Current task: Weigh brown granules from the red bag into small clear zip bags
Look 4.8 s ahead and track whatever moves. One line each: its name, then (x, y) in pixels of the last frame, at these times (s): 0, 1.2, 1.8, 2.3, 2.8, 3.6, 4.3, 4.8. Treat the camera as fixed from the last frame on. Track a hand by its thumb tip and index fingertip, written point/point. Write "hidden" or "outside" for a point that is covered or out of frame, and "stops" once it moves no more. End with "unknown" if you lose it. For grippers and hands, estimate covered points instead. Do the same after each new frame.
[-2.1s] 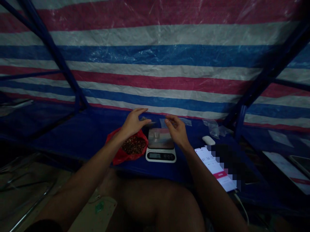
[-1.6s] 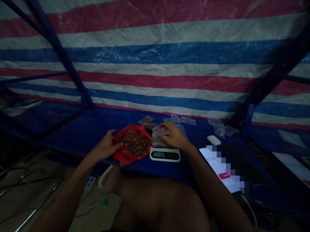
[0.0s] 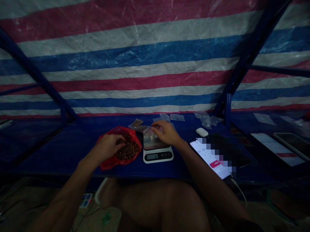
left hand: (124, 143)/(127, 143) (151, 133)/(155, 133) (151, 135)/(156, 132) (153, 135)/(157, 132) (153, 137)/(157, 129) (153, 135)/(159, 127) (146, 130)/(149, 126) (124, 150)/(127, 145)
right hand: (152, 128)/(150, 127) (155, 127)/(152, 126) (156, 138)/(156, 138) (156, 137)/(156, 138) (156, 129)/(155, 131) (155, 125)/(153, 129) (153, 145)/(152, 146) (151, 138)/(148, 140)

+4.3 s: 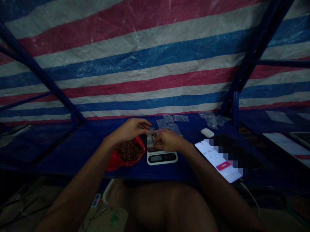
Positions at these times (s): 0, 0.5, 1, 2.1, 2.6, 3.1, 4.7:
left hand: (148, 132)/(151, 128) (128, 152)/(131, 147) (127, 147)/(131, 147) (135, 136)/(138, 135) (129, 147)/(132, 145) (129, 147)/(135, 147) (146, 133)/(149, 132)
right hand: (156, 146)/(155, 148) (154, 140)/(152, 142) unknown

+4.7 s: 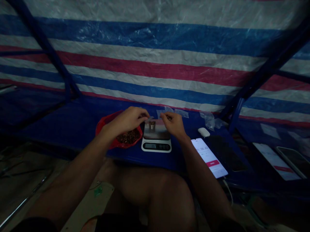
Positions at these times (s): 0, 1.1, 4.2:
left hand: (146, 119)/(149, 119) (147, 120)/(149, 121) (161, 117)/(164, 113)

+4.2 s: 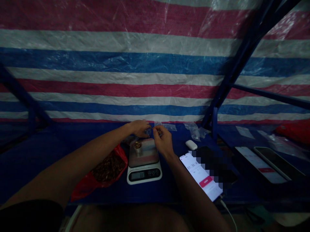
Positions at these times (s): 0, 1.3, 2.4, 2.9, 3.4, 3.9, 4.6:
small clear measuring cup: (139, 148) (139, 145) (142, 145) (141, 139) (141, 133) (135, 131) (134, 131)
small clear zip bag: (149, 132) (129, 153) (132, 149) (133, 144) (137, 135) (134, 136) (133, 136)
left hand: (148, 137)/(150, 131) (134, 161)/(132, 145) (139, 154)/(139, 141) (143, 146)/(136, 132) (143, 138)/(138, 126) (139, 137)/(133, 125) (138, 137)/(133, 126)
right hand: (155, 129)/(152, 130) (140, 152)/(136, 143) (137, 150)/(134, 141) (140, 140)/(139, 133) (140, 136)/(141, 128) (134, 133)/(137, 125) (132, 136)/(138, 126)

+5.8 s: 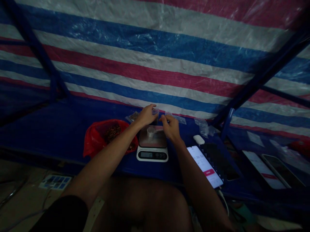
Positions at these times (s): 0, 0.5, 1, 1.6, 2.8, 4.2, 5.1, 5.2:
small clear zip bag: (155, 112) (153, 120) stops
left hand: (158, 114)/(157, 105) (150, 127)/(151, 124) (164, 173)/(166, 156) (161, 171)/(166, 157) (123, 137)/(125, 139) (153, 132)/(158, 128) unknown
right hand: (162, 116)/(158, 122) (162, 116)/(159, 121) (162, 116)/(158, 122) (161, 116)/(158, 122) (159, 118)/(157, 124) (161, 116)/(159, 123) (157, 135)/(153, 134) (159, 134)/(155, 133)

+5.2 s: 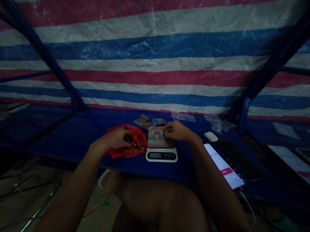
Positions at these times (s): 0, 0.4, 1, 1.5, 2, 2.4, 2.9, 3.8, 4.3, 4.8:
right hand: (166, 134)/(162, 133) (163, 128)/(159, 128) (161, 123)/(158, 124) (151, 137)/(150, 135) (152, 135)/(152, 135) (157, 129)/(156, 129) (163, 119)/(161, 122) (164, 119)/(163, 122) stops

